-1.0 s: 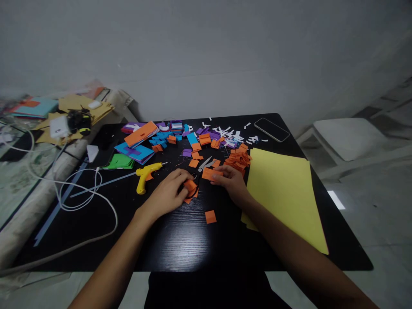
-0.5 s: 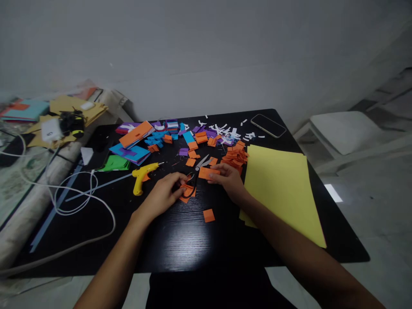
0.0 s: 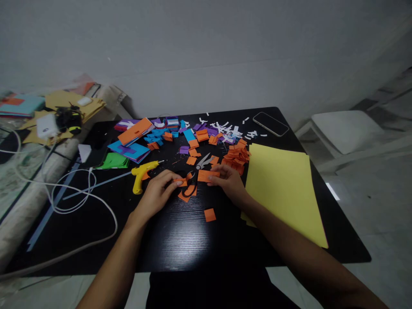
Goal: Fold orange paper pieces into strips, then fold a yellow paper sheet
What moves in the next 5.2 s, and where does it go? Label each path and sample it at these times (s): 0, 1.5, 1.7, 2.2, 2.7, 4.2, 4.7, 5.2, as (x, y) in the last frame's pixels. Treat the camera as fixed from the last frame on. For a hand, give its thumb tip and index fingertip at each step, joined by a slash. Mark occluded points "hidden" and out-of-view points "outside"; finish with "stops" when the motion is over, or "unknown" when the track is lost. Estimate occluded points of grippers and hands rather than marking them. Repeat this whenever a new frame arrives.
orange folded paper strip: (208, 177) (208, 181) (208, 181) (207, 182) (208, 183) (208, 185) (200, 189) (200, 185)
small folded orange paper square: (182, 183) (198, 182) (198, 183) (196, 184) (197, 185) (197, 185) (193, 190) hidden
left hand: (181, 181)/(184, 181) (199, 187)/(201, 185) (199, 185)/(201, 183) (197, 182)/(197, 178) (197, 192)/(200, 180) (198, 189)/(197, 188) (197, 191)/(195, 194) (198, 188)/(196, 188)
right hand: (207, 177)/(212, 172) (203, 184)/(205, 180) (203, 185)/(206, 180) (201, 186)/(204, 179) (202, 186)/(205, 179) (199, 189)/(201, 183) (199, 191)/(199, 188) (199, 192)/(202, 190)

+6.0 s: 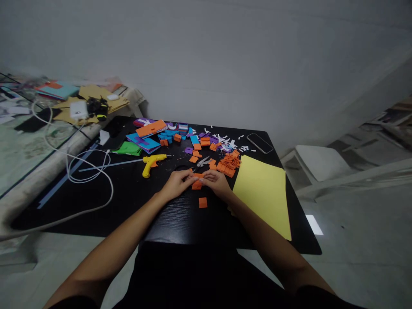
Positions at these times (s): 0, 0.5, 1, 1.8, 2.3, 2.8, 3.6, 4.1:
left hand: (198, 178)/(193, 183) (198, 178)/(194, 182) (200, 177)/(196, 181) (200, 177)/(197, 180) (198, 177)/(195, 182) (198, 178)/(195, 182) (155, 160)/(147, 165) (159, 160)/(152, 169)

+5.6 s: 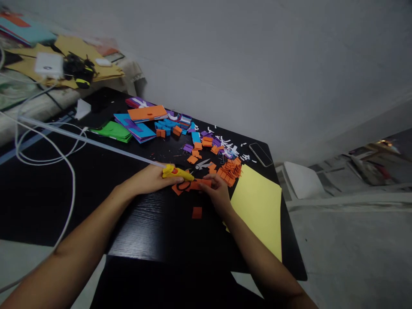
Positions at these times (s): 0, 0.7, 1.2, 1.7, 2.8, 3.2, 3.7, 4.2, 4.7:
yellow hot glue gun: (174, 173) (176, 174) (175, 172) (174, 172) (176, 174) (162, 156) (155, 149) (163, 153) (163, 153)
left hand: (183, 180)/(183, 178) (185, 180)/(177, 181) (183, 179)/(185, 176) (183, 178)/(177, 179) (183, 180)/(183, 179) (172, 160)/(164, 166) (158, 154)/(148, 161) (177, 129)/(180, 121) (185, 132)/(180, 135)

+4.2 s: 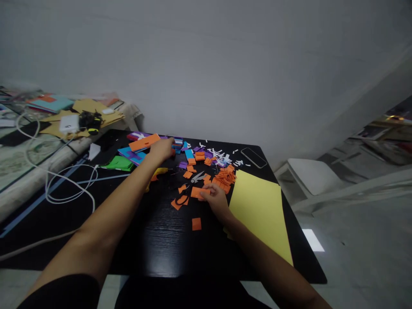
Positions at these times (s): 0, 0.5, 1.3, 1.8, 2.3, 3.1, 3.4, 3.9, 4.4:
left hand: (171, 151)/(173, 144) (176, 153)/(172, 156) (196, 194)/(192, 188) (200, 199)/(200, 189) (196, 199)/(198, 191) (192, 198)/(194, 189) (192, 198)/(194, 189) (196, 195)/(194, 189) (197, 194)/(193, 194)

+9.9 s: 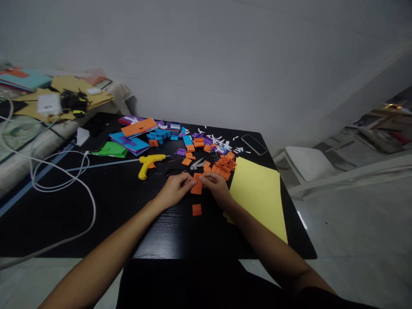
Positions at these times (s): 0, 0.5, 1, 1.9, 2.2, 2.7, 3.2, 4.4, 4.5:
right hand: (199, 178)/(200, 178) (198, 180)/(199, 180) (197, 181)/(198, 182) (193, 189)/(193, 181) (194, 187)/(196, 181) stops

